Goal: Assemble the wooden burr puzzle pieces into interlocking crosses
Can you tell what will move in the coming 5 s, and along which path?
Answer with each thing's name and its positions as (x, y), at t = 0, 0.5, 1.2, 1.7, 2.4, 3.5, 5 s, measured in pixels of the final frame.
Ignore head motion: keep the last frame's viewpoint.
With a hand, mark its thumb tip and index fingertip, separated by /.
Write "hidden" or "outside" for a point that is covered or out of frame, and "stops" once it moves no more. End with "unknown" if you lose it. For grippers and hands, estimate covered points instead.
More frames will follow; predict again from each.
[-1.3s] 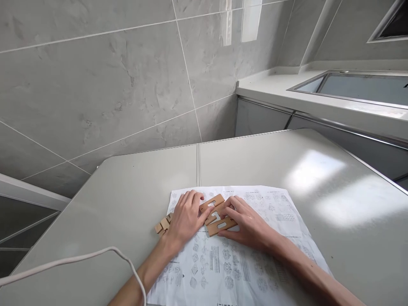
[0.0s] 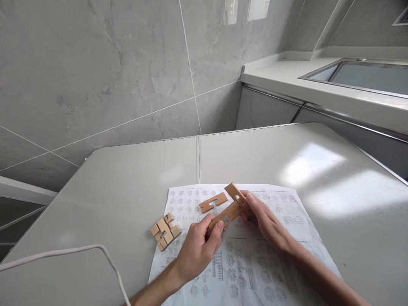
flat slotted wooden slat: (238, 197) (234, 199) (231, 201) (230, 201) (229, 203) (225, 211) (214, 204)
flat slotted wooden slat: (225, 217) (222, 215) (221, 215) (220, 216) (220, 216) (221, 215) (209, 207)
left hand: (223, 222)/(216, 240) (222, 220)/(221, 234) (221, 220)/(217, 237) (220, 220)/(217, 236) (219, 221)/(216, 237) (225, 223)/(221, 238) (211, 214)/(218, 216)
right hand: (246, 194)/(233, 205) (237, 210)/(226, 188) (235, 213)/(224, 190) (236, 214)/(225, 190) (235, 216)/(223, 192) (233, 220)/(217, 203) (231, 212)/(223, 191)

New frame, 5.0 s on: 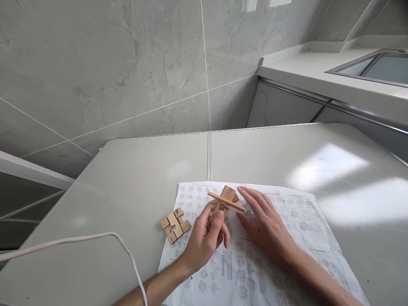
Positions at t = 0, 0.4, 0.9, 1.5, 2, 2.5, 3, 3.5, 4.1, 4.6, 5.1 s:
flat slotted wooden slat: (226, 201) (224, 202) (220, 206) (219, 198) (219, 194) (221, 195) (219, 198) (219, 197) (235, 213) (237, 222) (236, 219)
flat slotted wooden slat: (221, 204) (221, 203) (221, 203) (217, 198) (217, 198) (219, 199) (223, 204) (223, 204) (232, 214) (232, 221) (237, 222)
flat slotted wooden slat: (229, 199) (234, 201) (239, 204) (252, 191) (247, 189) (244, 190) (239, 199) (240, 199) (233, 210) (231, 219) (235, 218)
left hand: (224, 211)/(229, 214) (221, 210)/(227, 210) (213, 202)/(219, 217) (213, 200)/(226, 206) (215, 201)/(227, 202) (216, 201)/(225, 212) (221, 204)/(230, 218) (222, 205)/(230, 220) (227, 218)/(233, 236) (228, 229)/(231, 249) (228, 225)/(234, 258)
right hand: (243, 211)/(236, 189) (237, 213)/(227, 202) (240, 208)/(235, 208) (253, 193)/(250, 205) (252, 194)/(245, 194) (250, 199)/(242, 197) (246, 204)/(241, 202) (247, 203)/(240, 202) (239, 212)/(235, 215) (238, 225)/(241, 240) (243, 227)/(243, 248)

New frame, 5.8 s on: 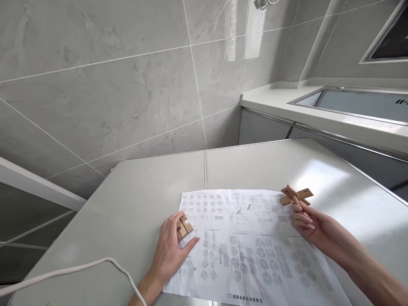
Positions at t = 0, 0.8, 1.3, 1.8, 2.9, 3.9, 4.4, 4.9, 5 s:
notched pale wooden block: (178, 232) (219, 223) (221, 219) (217, 215) (225, 224) (217, 213) (226, 221) (230, 231) (230, 231)
notched pale wooden block: (182, 228) (226, 221) (231, 218) hidden hidden (233, 218) (231, 217) stops
notched pale wooden block: (187, 224) (232, 220) (238, 220) (223, 215) (223, 219) (216, 209) (223, 217) (225, 223) (225, 222)
left hand: (193, 235)/(184, 214) (240, 235)/(235, 208) (231, 234)/(225, 207) (227, 225)/(220, 204) (232, 239)/(227, 206) (227, 218)/(216, 200) (234, 231)/(229, 208) (241, 246)/(233, 212) (241, 245)/(233, 212)
right hand: (297, 206)/(301, 202) (268, 213)/(269, 224) (237, 233)/(239, 225) (229, 208)/(222, 210) (229, 212)/(227, 213) (235, 224)/(228, 206) (233, 222)/(226, 206) (237, 223)/(222, 211) (237, 224)/(221, 213)

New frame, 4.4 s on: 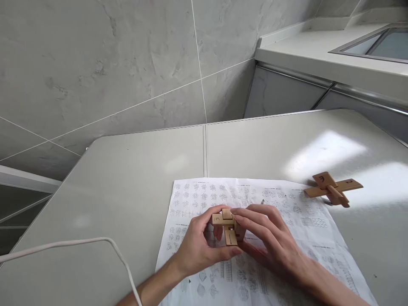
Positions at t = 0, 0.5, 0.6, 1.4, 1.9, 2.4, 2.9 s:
notched pale wooden block: (229, 228) (236, 242) (236, 242) (233, 238) (234, 244) (264, 180) (292, 175)
notched pale wooden block: (239, 229) (238, 231) (238, 231) (236, 233) (238, 247) (266, 178) (293, 174)
notched pale wooden block: (225, 219) (228, 228) (227, 227) (231, 227) (230, 241) (266, 180) (294, 176)
left hand: (245, 255)/(235, 212) (255, 277)/(241, 219) (255, 276)/(241, 220) (249, 271)/(236, 215) (246, 278)/(242, 227) (230, 225)/(228, 204) (227, 222)/(228, 204)
right hand: (241, 232)/(234, 218) (248, 237)/(229, 227) (248, 238)/(227, 229) (243, 229)/(236, 225) (240, 235)/(250, 256) (263, 187)/(261, 195) (291, 176)/(284, 181)

